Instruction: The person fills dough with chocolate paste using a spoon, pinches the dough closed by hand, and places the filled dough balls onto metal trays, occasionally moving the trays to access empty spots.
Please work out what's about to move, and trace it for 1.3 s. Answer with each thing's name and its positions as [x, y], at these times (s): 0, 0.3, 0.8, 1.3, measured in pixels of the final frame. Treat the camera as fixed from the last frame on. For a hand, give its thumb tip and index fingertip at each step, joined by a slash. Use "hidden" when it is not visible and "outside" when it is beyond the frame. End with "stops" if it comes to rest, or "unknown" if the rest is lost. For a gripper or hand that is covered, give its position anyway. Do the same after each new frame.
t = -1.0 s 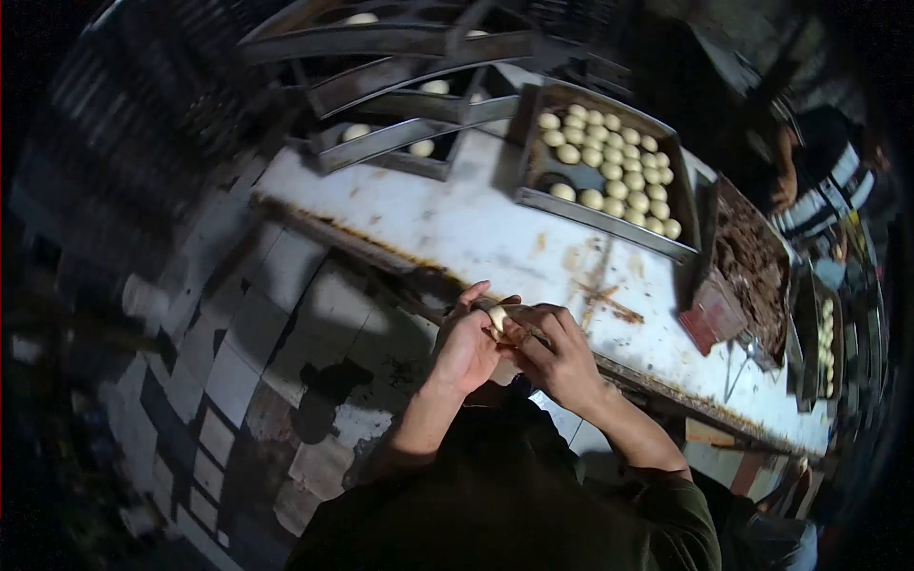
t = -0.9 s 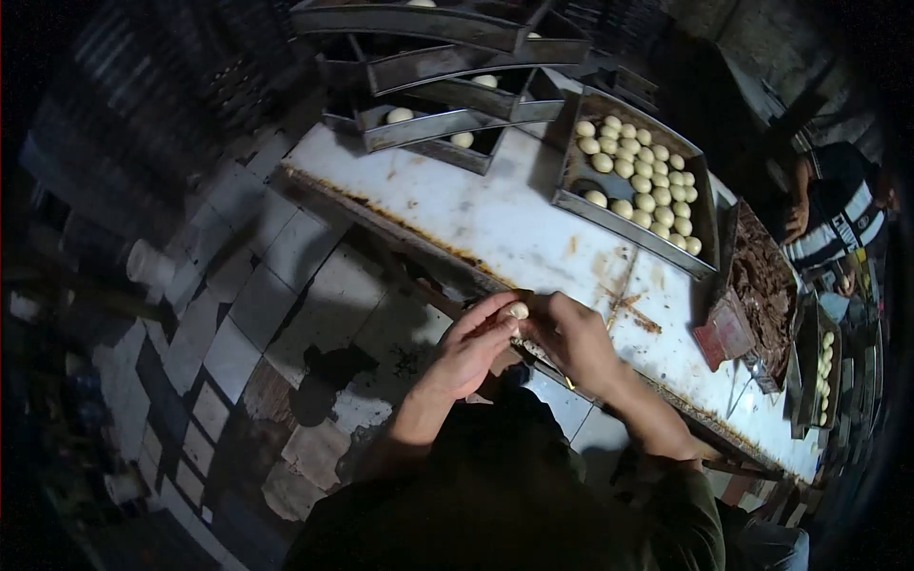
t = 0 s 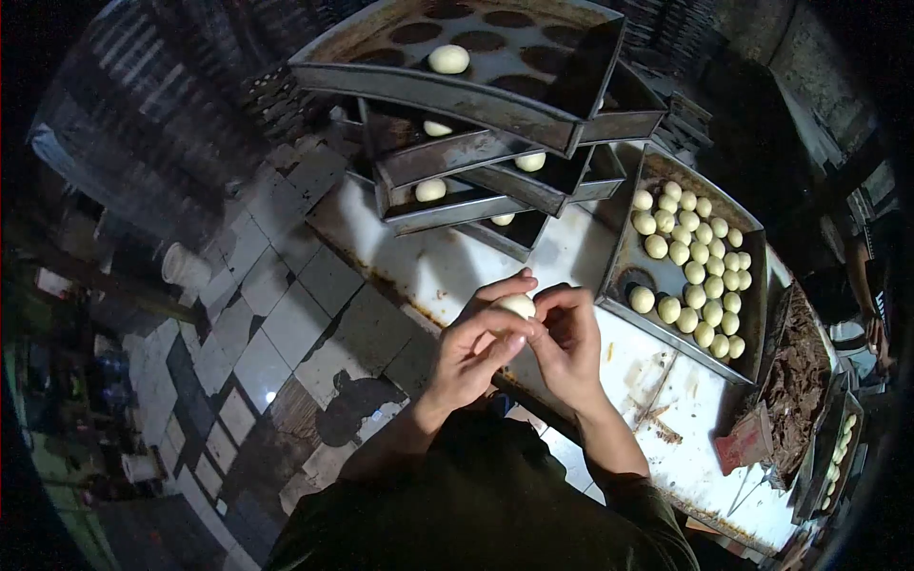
filled pale dough ball: [516, 307] [501, 256] [313, 152] [368, 47]
left hand: [515, 324]/[527, 311] [486, 251]/[491, 237] [305, 140]/[341, 130] [259, 132]/[334, 111]
right hand: [522, 318]/[536, 305] [491, 282]/[504, 270] [324, 156]/[326, 133] [363, 48]/[372, 37]

